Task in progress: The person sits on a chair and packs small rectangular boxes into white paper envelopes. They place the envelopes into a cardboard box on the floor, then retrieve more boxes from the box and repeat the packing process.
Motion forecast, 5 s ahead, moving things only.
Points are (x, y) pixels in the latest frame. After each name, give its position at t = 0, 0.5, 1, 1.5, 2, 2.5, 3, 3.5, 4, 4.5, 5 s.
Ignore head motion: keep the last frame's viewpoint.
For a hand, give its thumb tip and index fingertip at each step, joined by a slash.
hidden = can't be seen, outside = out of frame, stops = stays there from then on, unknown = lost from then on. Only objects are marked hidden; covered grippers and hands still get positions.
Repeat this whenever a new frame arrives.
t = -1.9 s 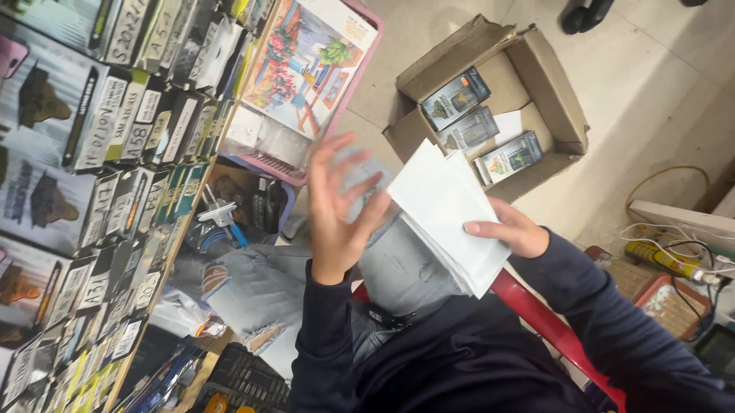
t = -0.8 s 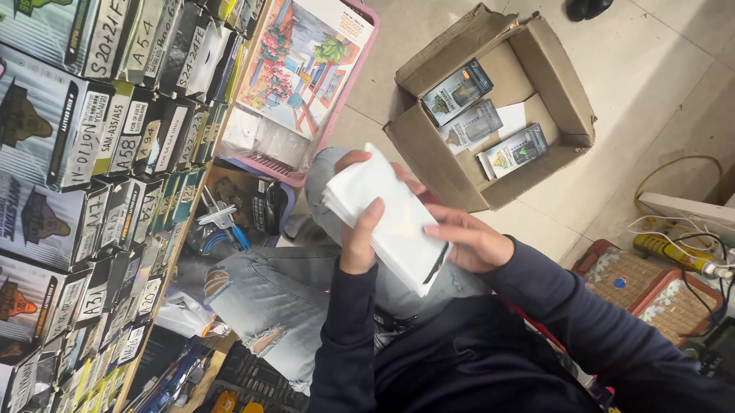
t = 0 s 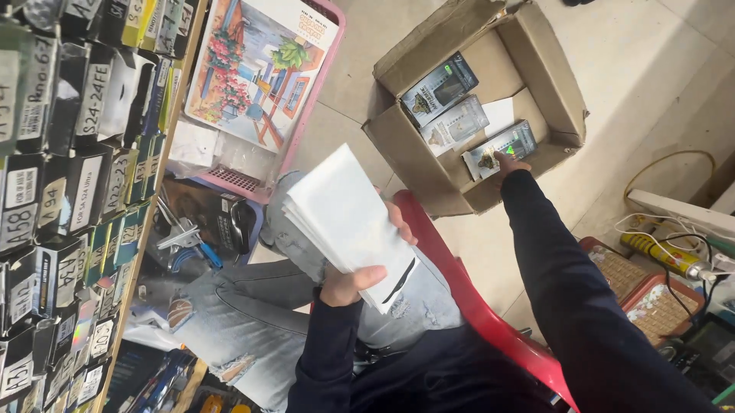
stack of white envelopes: (350, 226) (353, 209) (397, 215) (408, 265) (369, 285) (324, 319) (328, 317) (305, 271) (303, 270) (312, 269) (323, 266)
black and silver Super Glass box: (500, 150) (499, 143) (509, 122) (448, 198) (443, 227) (447, 198) (384, 232) (287, 340) (254, 360) (259, 349) (271, 340)
left hand: (387, 274)/(374, 191) (389, 258)/(377, 181) (432, 252)/(425, 212) (415, 327)/(385, 241) (385, 316)/(374, 244) (338, 359)/(378, 307) (343, 365)/(380, 305) (313, 276)/(342, 239) (309, 268)/(339, 242) (322, 270)/(349, 244) (339, 276)/(357, 244)
right hand: (485, 145)/(516, 168) (479, 132)/(505, 162) (506, 117)/(492, 134) (482, 163)/(451, 163) (460, 194)/(450, 161) (482, 175)/(490, 133) (415, 215)/(476, 136) (385, 257)/(369, 244) (367, 327)/(350, 257) (369, 319)/(354, 250) (368, 310)/(354, 247)

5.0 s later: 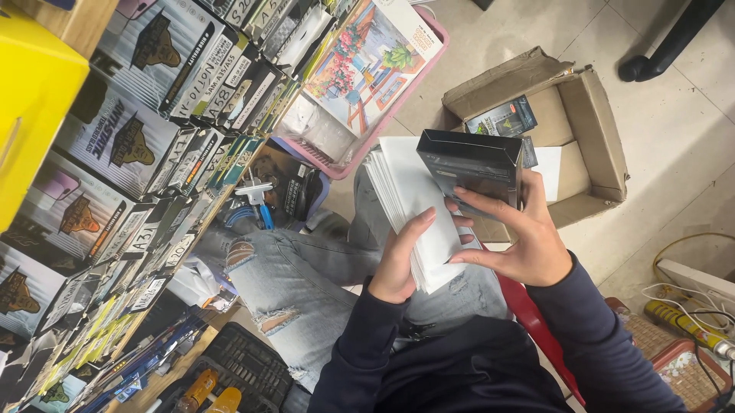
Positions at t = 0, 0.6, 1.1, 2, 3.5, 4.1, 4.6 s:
stack of white envelopes: (416, 212) (442, 261) (465, 260) (441, 232) hidden hidden hidden
black and silver Super Glass box: (472, 170) (527, 121) (509, 133) (500, 139) (434, 188) (438, 178) (436, 176)
left hand: (436, 217)/(445, 203) (440, 293)/(485, 252) (463, 304)/(468, 241) (446, 271)/(417, 204) (458, 254)/(421, 212) (447, 248)/(447, 241) (435, 234)/(445, 233)
right hand: (448, 257)/(460, 190) (536, 140)/(539, 108) (555, 132)/(499, 115) (517, 162)/(474, 135) (482, 176)/(426, 176) (482, 169)/(428, 161) (482, 168)/(424, 159)

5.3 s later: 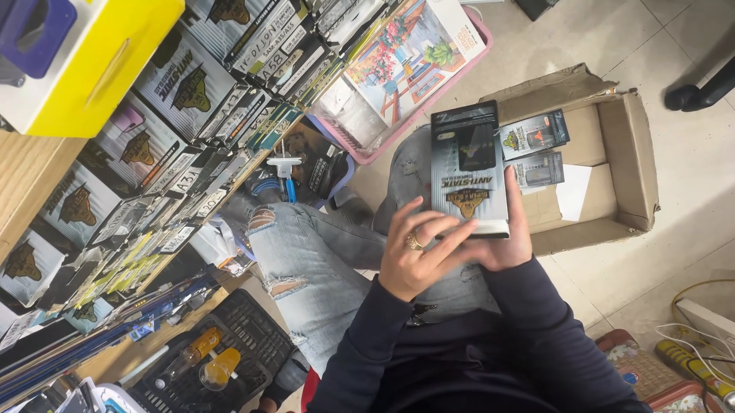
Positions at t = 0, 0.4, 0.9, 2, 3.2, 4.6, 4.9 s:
black and silver Super Glass box: (469, 169) (437, 274) (412, 220) (410, 218) (431, 220) (448, 226) (443, 235)
left hand: (481, 245)/(475, 222) (408, 278)/(426, 215) (425, 249)/(375, 206) (417, 245)/(373, 202) (441, 248)/(398, 201) (425, 215)/(419, 180) (432, 203)/(434, 179)
right hand: (493, 180)/(447, 172) (436, 246)/(409, 239) (446, 207)/(437, 177) (451, 200)/(438, 178) (479, 185)/(456, 175) (473, 188)/(477, 177) (455, 196)/(458, 192)

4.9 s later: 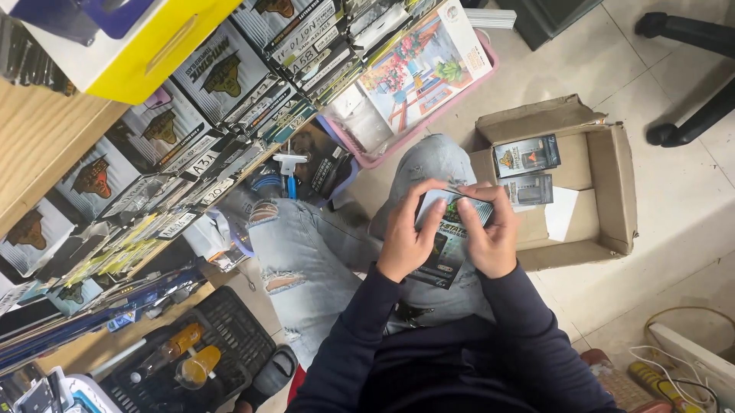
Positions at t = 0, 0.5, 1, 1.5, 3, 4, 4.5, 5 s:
black and silver Super Glass box: (448, 235) (439, 236) (387, 271) (299, 306) hidden hidden hidden hidden
left hand: (441, 203)/(444, 181) (426, 197)/(426, 184) (391, 267)/(371, 224) (258, 314)/(252, 305) unknown
right hand: (461, 199)/(464, 196) (455, 199)/(460, 195) (375, 260)/(387, 219) (376, 228)/(367, 219) (532, 183)/(530, 184) (518, 161)/(531, 174) (532, 182)/(534, 189) (519, 193)/(516, 198)

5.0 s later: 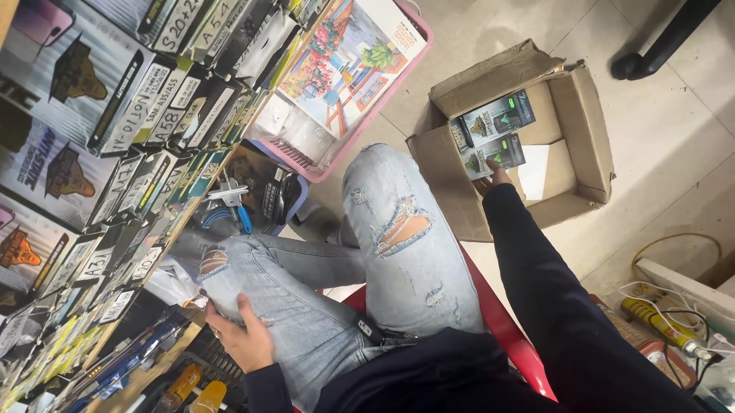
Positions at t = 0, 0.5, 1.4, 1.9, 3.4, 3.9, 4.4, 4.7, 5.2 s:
glossy silver screen protector box: (494, 156) (513, 165) (398, 231) (308, 366) (321, 377) (323, 377) outside outside outside
left hand: (238, 297)/(210, 302) (234, 308)/(208, 309) (255, 353)/(209, 364) (310, 346)/(286, 362) (305, 336)/(291, 338) (328, 376)/(292, 374) outside outside outside
right hand: (487, 159)/(485, 163) (509, 169)/(507, 164) (402, 228)/(409, 188) (344, 320)/(336, 307) (341, 365)/(358, 367) (346, 309)/(363, 304) (350, 319)/(348, 310) (347, 342)/(328, 335) (363, 404)/(318, 405)

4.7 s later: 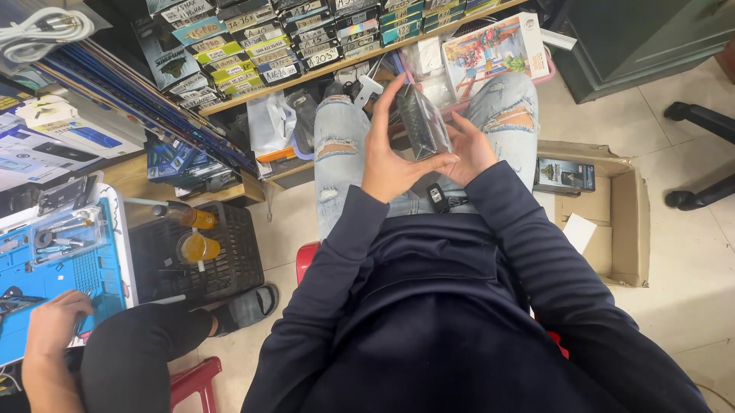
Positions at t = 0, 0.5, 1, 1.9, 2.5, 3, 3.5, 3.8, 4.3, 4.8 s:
glossy silver screen protector box: (423, 122) (426, 129) (426, 135) (378, 174) (405, 199) (409, 175) (535, 117) (573, 206) (550, 253) hidden
stack of white envelopes with black tab: hidden hidden hidden (464, 97) (409, 126) (373, 105) (360, 111) (361, 113) (365, 116) (379, 116)
left hand: (455, 158)/(404, 78) (457, 156)/(416, 103) (463, 161)/(431, 112) (367, 120)/(371, 101) (411, 124)/(392, 121) (360, 112)/(363, 108) (347, 121)/(355, 122) (349, 122)/(358, 125) (355, 122)/(362, 125) (361, 125)/(383, 130)
right hand: (450, 112)/(427, 123) (473, 94)/(430, 103) (481, 102)/(443, 102) (487, 100)/(483, 91) (440, 118)/(445, 91) (424, 149)/(433, 133) (553, 101)/(548, 107) (590, 213)/(580, 221) (556, 256)/(568, 254) (484, 91)/(486, 83)

